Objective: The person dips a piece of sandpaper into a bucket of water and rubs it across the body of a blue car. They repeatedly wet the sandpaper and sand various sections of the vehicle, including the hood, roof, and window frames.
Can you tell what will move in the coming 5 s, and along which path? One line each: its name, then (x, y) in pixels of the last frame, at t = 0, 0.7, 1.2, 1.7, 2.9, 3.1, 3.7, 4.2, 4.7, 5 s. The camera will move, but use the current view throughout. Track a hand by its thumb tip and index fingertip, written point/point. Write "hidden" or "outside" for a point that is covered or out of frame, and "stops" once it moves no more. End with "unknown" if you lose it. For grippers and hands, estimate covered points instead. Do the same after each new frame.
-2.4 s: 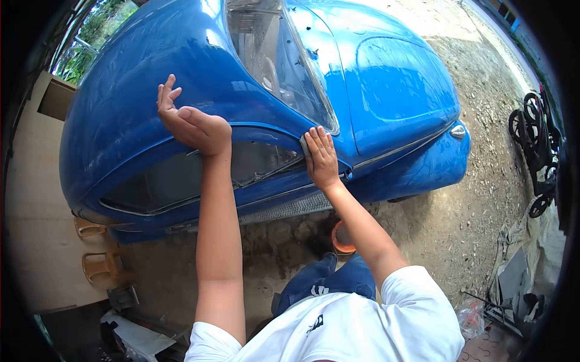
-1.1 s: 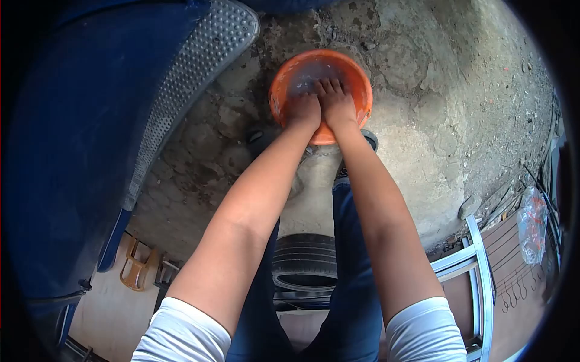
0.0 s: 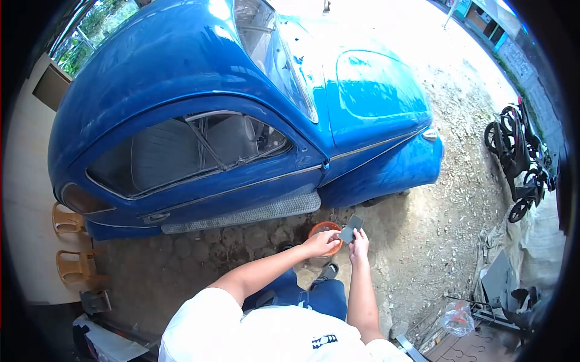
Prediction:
small gray piece of sandpaper: (351, 229) (365, 230) (362, 233) (340, 235) (311, 157) (317, 157) (297, 165) (303, 154) (289, 160) (285, 153)
left hand: (338, 243)/(340, 234) (320, 231)/(322, 223) (318, 241)/(321, 233) (291, 244)/(293, 236) (261, 185)/(273, 172) (262, 185)/(273, 172) (256, 197)/(266, 181) (233, 202)/(231, 180) (245, 199)/(247, 174) (249, 199)/(248, 174)
right hand: (355, 229)/(354, 225) (376, 231)/(370, 226) (366, 231)/(367, 225) (350, 230)/(342, 225) (307, 150)/(317, 157) (310, 150)/(322, 157) (289, 163)/(304, 166) (293, 152)/(311, 156) (276, 160)/(297, 158) (267, 155)/(290, 149)

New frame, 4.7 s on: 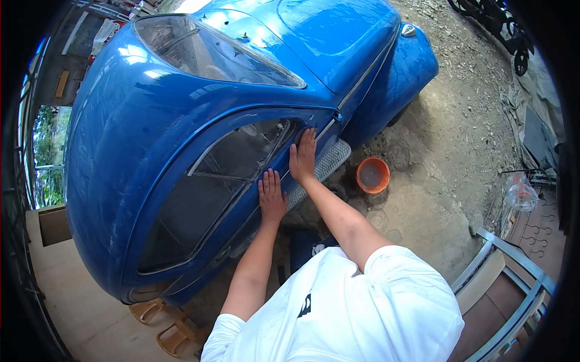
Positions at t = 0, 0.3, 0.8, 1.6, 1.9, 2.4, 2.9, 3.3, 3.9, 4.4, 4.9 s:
small gray piece of sandpaper: (303, 136) (295, 133) (315, 124) (309, 117) (238, 131) (231, 128) (210, 145) (191, 166) (170, 200) (152, 223) (143, 245)
left hand: (286, 193)/(274, 171) (289, 191)/(274, 171) (282, 189)/(259, 176) (286, 195)/(258, 183) (244, 188)/(225, 182) (182, 189)/(163, 183) (182, 186)/(163, 183) (185, 199)/(166, 184) (143, 260)/(131, 259) (147, 261)/(134, 256) (150, 258)/(137, 253)
right hand: (292, 144)/(308, 128) (281, 145)/(297, 125) (310, 117)/(324, 118) (299, 114)/(315, 112) (226, 164)/(231, 128) (232, 147)/(240, 114) (214, 160)/(214, 127) (198, 185)/(185, 163) (180, 216)/(164, 201) (159, 235)/(147, 214) (155, 260)/(140, 242)

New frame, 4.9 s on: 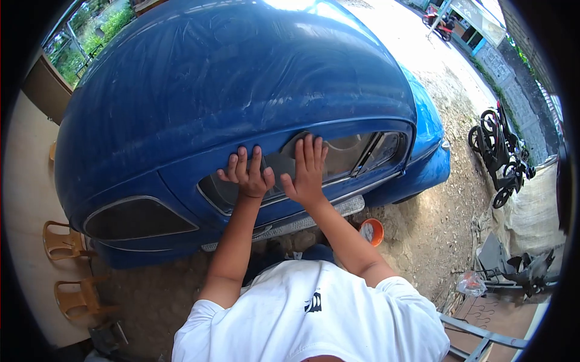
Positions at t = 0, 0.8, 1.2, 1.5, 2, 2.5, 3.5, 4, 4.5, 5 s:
small gray piece of sandpaper: (297, 145) (304, 135) (239, 155) (259, 147) (231, 156) (198, 167) (191, 205) (210, 216) (218, 227) (228, 230)
left hand: (269, 167)/(257, 148) (212, 175)/(190, 161) (184, 189)/(165, 173) (184, 188)/(165, 173) (184, 190)/(166, 173) (168, 202)/(151, 187) (174, 226)/(166, 215) (192, 234)/(185, 230) (202, 249)/(198, 245) (222, 259)/(217, 256)
right hand: (283, 173)/(301, 140) (277, 166)/(302, 134) (225, 190)/(231, 154) (248, 178)/(250, 148) (217, 195)/(218, 162) (189, 205)/(186, 171) (199, 230)/(186, 209) (215, 237)/(201, 221) (230, 242)/(213, 230) (241, 242)/(223, 233)

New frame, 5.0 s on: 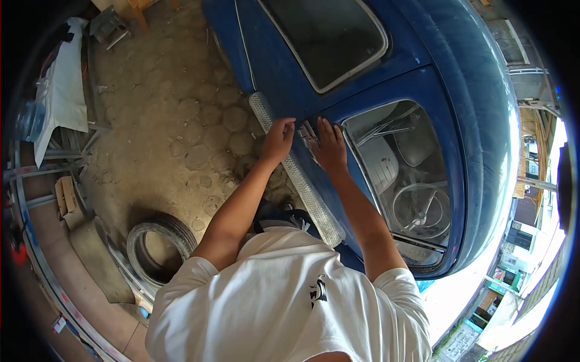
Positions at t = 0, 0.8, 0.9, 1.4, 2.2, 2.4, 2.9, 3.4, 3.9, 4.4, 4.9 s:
small gray piece of sandpaper: (324, 126) (346, 175) (342, 167) (338, 134) (374, 223) (373, 226) (366, 211) (377, 250) (381, 261) (390, 260) (393, 263)
left hand: (293, 125)/(294, 119) (312, 179)/(312, 174) (315, 177)/(315, 172) (310, 172)/(311, 167) (352, 188)/(345, 187) (352, 187)/(345, 189) (357, 195)/(347, 198) (368, 218)/(358, 229) (381, 240)/(370, 240) (369, 248)/(386, 248) (367, 249)/(385, 248)
right hand: (312, 142)/(320, 121) (331, 184)/(340, 165) (326, 180)/(337, 161) (324, 150)/(337, 130) (362, 232)/(373, 220) (358, 234)/(372, 223) (352, 216)/(361, 204) (370, 243)/(379, 245) (389, 261)/(383, 259) (390, 259)/(389, 259) (390, 256)/(391, 262)

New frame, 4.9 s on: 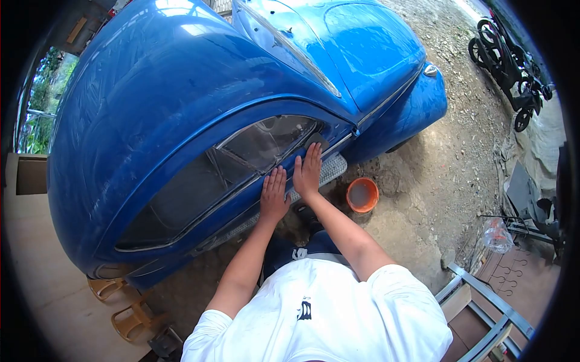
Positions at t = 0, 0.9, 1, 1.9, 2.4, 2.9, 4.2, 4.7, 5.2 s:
small gray piece of sandpaper: (315, 144) (301, 157) (279, 175) (232, 211) (248, 200) (285, 184) (362, 195) (378, 193) (377, 169)
left hand: (289, 194)/(283, 170) (260, 212)/(259, 194) (250, 217)/(248, 199) (219, 238)/(208, 222) (227, 238)/(211, 222) (268, 234)/(264, 217) (359, 189)/(355, 191) (366, 190)/(365, 191) (363, 181)/(361, 167)
right hand: (297, 158)/(315, 144) (281, 167)/(300, 155) (258, 188)/(275, 172) (219, 221)/(235, 208) (232, 203)/(253, 195) (265, 191)/(283, 182) (357, 200)/(357, 197) (377, 200)/(380, 193) (380, 166)/(381, 162)

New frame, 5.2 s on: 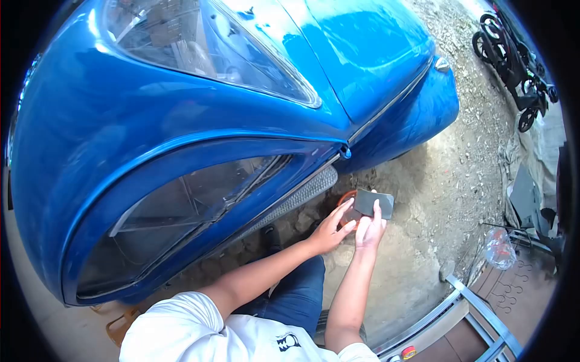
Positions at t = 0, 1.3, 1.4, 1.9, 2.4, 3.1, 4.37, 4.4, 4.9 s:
small gray piece of sandpaper: (373, 204) (58, 169) (68, 179) (53, 183) (56, 206) (52, 188) (52, 52) (54, 50) (53, 55)
right hand: (379, 201)/(380, 193) (52, 187)/(42, 116) (61, 192)/(50, 120) (48, 197)/(32, 139) (54, 220)/(35, 164) (46, 199)/(34, 142) unknown

